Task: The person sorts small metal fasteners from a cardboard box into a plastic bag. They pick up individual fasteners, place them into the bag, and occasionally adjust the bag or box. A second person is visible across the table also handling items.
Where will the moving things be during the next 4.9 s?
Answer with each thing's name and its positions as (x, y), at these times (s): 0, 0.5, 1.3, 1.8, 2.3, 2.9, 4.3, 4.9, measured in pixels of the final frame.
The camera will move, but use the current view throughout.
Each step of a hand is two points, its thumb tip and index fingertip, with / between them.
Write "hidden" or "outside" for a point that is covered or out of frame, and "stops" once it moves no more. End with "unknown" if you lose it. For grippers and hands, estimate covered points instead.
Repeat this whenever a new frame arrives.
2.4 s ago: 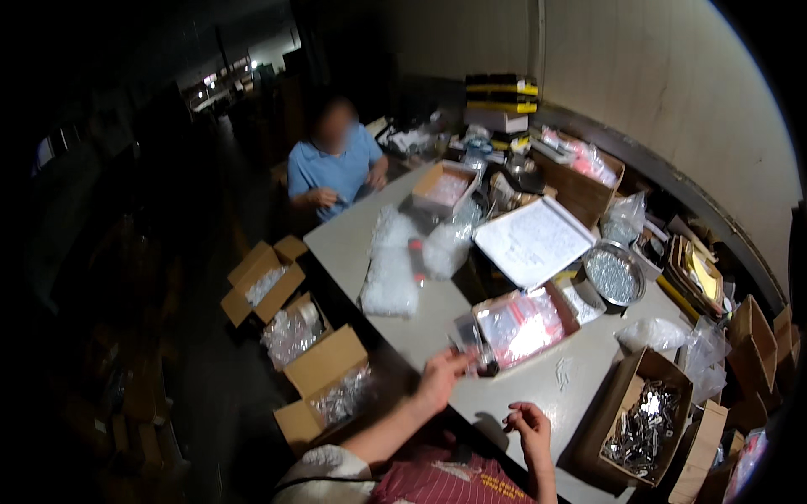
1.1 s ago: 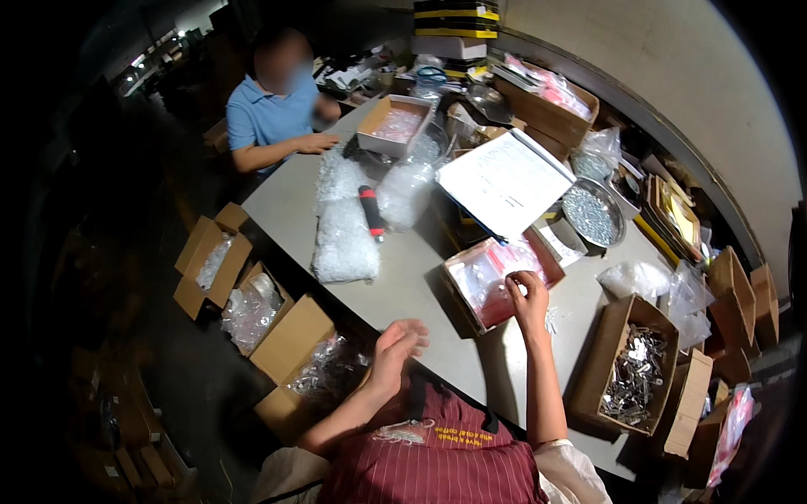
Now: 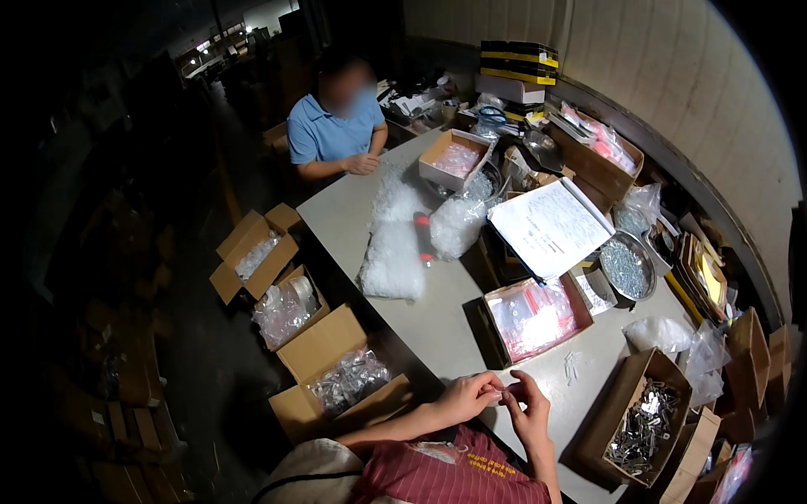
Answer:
small clear zip bag: (502, 393) (486, 385) (483, 404) (498, 413) (516, 404) (527, 402) (545, 400) (544, 401)
small clear zip bag: hidden hidden hidden hidden (559, 397) (515, 312) stops
left hand: (496, 395)/(499, 385) (490, 370)/(487, 374) (487, 412)/(482, 396) (504, 422)/(511, 400) (513, 407)/(516, 398) (527, 408)/(531, 397) (551, 409)/(554, 399) (553, 412)/(559, 399)
right hand: (505, 395)/(512, 375) (498, 397)/(501, 376) (500, 427)/(498, 401) (508, 437)/(506, 416) (546, 404)/(554, 386) (553, 375)/(561, 367) (583, 394)/(586, 390) (642, 405)/(649, 391)

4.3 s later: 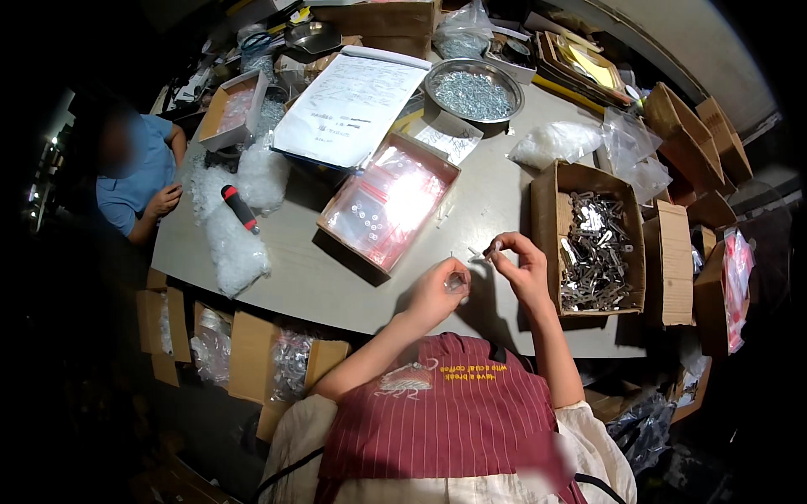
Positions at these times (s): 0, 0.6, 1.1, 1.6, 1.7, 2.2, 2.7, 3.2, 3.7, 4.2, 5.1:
small clear zip bag: (455, 283) (454, 287) (437, 291) (435, 298) (432, 297) (434, 300) (434, 296) (433, 296) (428, 297) (445, 293) (497, 281)
slotted metal bracket: hidden hidden hidden hidden hidden hidden hidden hidden hidden (584, 239) (500, 277)
left hand: (469, 289)/(465, 277) (472, 292)/(469, 275) (453, 295)/(450, 286) (453, 301)/(451, 293) (451, 301)/(448, 293) (452, 302)/(449, 293) (450, 301)/(448, 294) (450, 300)/(448, 293) (445, 299)/(442, 292) (460, 294)/(455, 285) (504, 297)/(514, 276)
right hand: (494, 255)/(495, 249) (576, 233)/(575, 215) (564, 209)/(568, 198) (556, 253)/(558, 251) (547, 256)/(550, 253) (559, 239)/(562, 239) (549, 256)/(552, 253) (556, 243)/(556, 243) (544, 252)/(544, 246) (568, 233)/(570, 230) (520, 290)/(511, 268)

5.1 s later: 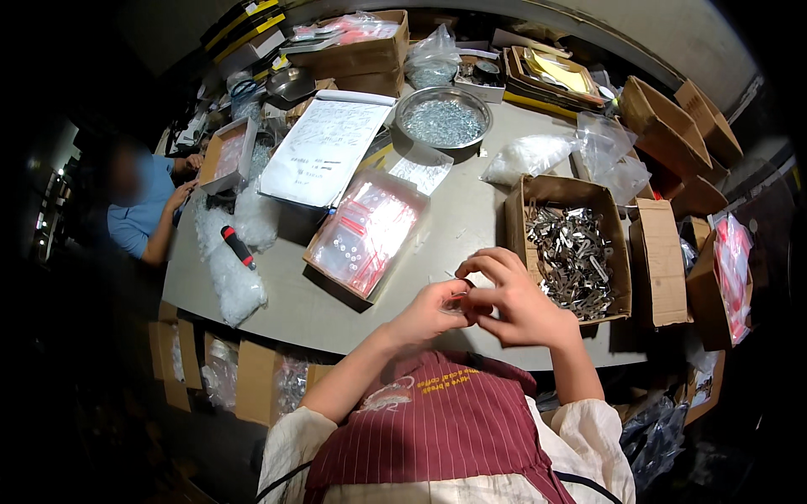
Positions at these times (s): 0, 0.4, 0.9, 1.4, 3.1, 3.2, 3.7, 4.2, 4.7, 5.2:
small clear zip bag: (462, 300) (476, 271) (452, 284) (437, 298) hidden hidden hidden hidden hidden hidden
small clear zip bag: (345, 244) (345, 244) (345, 244) (345, 244) (405, 289) (406, 289) (411, 317) (421, 304) (429, 307) (433, 315)
slotted metal bracket: (460, 296) (465, 301) (453, 296) (436, 308) hidden hidden hidden hidden hidden hidden
left hand: (472, 315)/(482, 294) (462, 307)/(478, 279) (438, 266)/(439, 259) (428, 276)/(428, 273) (391, 292)/(397, 275) (392, 293)/(396, 278) (403, 313)/(411, 303) (423, 307)/(412, 307) (433, 311)/(426, 295) (431, 311)/(435, 284)
right hand: (482, 307)/(469, 286) (500, 257)/(501, 251) (473, 278)/(478, 252) (443, 286)/(451, 279) (447, 258)/(448, 257) (456, 259)/(460, 254) (461, 282)/(463, 275) (472, 275)/(473, 269) (444, 302)/(437, 290) (464, 334)/(436, 313)

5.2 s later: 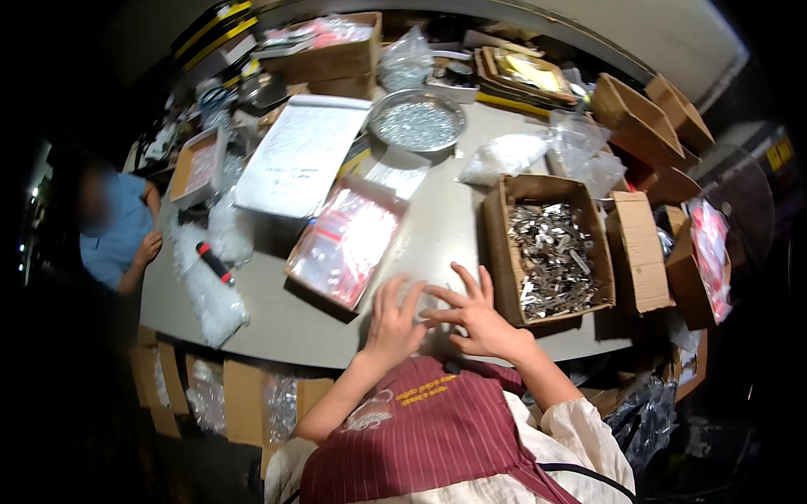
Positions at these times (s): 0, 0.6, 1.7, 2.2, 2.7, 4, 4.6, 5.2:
small clear zip bag: (422, 320) (425, 315) (427, 317) (423, 319) (420, 319) (437, 297) (438, 272) (419, 281)
slotted metal bracket: hidden hidden hidden hidden (541, 200) (444, 275) (451, 274) (431, 292)
left hand: (421, 316)/(424, 289) (434, 319)/(427, 307) (433, 322)/(427, 310) (432, 324)/(426, 313) (430, 323)/(422, 312) (453, 306)/(438, 291) (434, 305)/(451, 275) (398, 267)/(402, 252)
right hand: (456, 336)/(427, 317) (516, 214)/(523, 210) (559, 240)/(566, 239) (515, 233)/(516, 229) (542, 201)/(538, 193) (438, 314)/(434, 301) (446, 242)/(445, 233) (434, 258)/(433, 248)

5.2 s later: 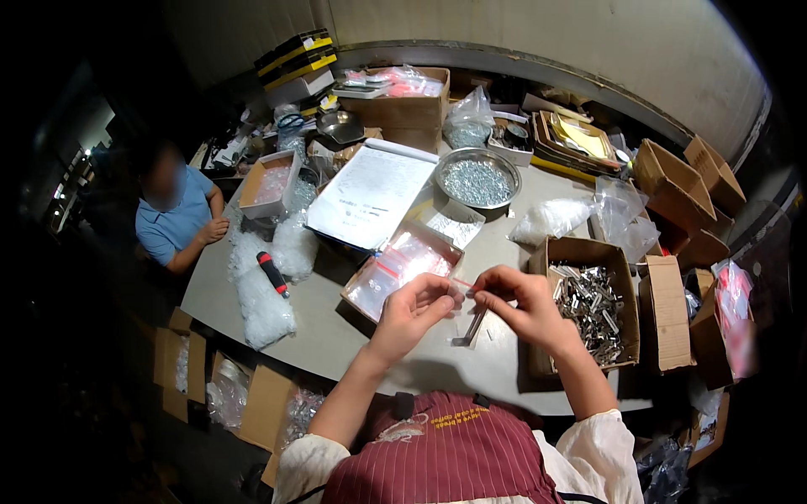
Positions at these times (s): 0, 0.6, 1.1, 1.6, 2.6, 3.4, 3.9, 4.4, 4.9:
small clear zip bag: (467, 315) (441, 315) (385, 333) (307, 404) hidden hidden hidden hidden hidden
small clear zip bag: hidden hidden hidden hidden (394, 375) (444, 376) (484, 346) (470, 346) (464, 351)
slotted metal bracket: (474, 328) (444, 328) (393, 342) hidden hidden hidden hidden hidden hidden
left hand: (450, 303)/(454, 291) (437, 302)/(437, 301) (367, 321)/(372, 318) (299, 404)/(298, 404) (391, 375)/(397, 368) (448, 372)/(437, 373) (481, 352)/(477, 336) (471, 337)/(483, 309) (473, 357)/(470, 347)
right hand: (480, 299)/(481, 290) (449, 313)/(453, 304) (407, 331)/(415, 322) (397, 272)/(409, 261) (490, 329)/(501, 324) (471, 342)/(481, 340) (495, 349)/(496, 336) (497, 379)/(475, 348) (552, 264)/(567, 264)

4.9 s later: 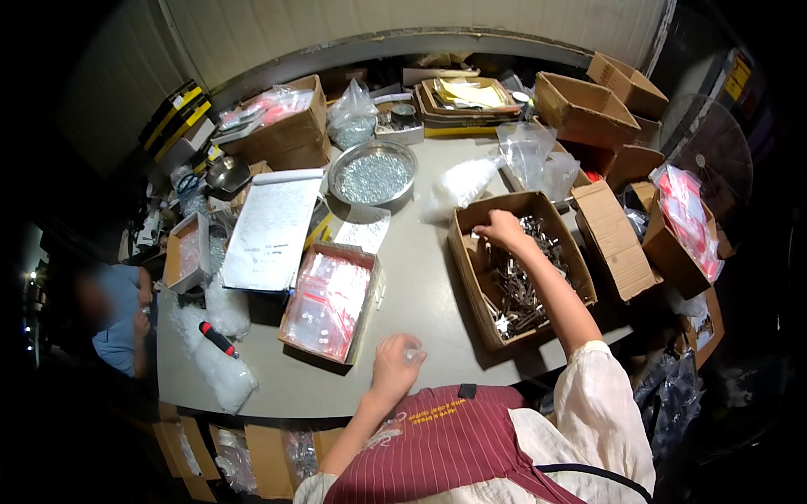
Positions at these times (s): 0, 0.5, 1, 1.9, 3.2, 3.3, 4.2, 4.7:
small clear zip bag: (411, 352) (402, 356) (424, 337) (419, 328) (283, 402) (278, 415) hidden hidden
small clear zip bag: hidden hidden hidden hidden hidden hidden (353, 360) (331, 363)
slotted metal bracket: hidden hidden (427, 314) (424, 341) (286, 402) (279, 411) hidden hidden
left hand: (422, 355)/(414, 347) (412, 355)/(403, 347) (440, 336)/(427, 328) (405, 335)/(408, 317) (266, 402)/(273, 402) (263, 417)/(267, 419) (357, 376)/(350, 347) (334, 362)/(330, 357)
right hand: (473, 232)/(490, 225) (479, 226)/(487, 223) (440, 340)/(443, 333) (430, 324)/(434, 316) (324, 322)/(333, 301) (335, 315)/(334, 300) (359, 342)/(353, 331) (406, 286)/(413, 277)

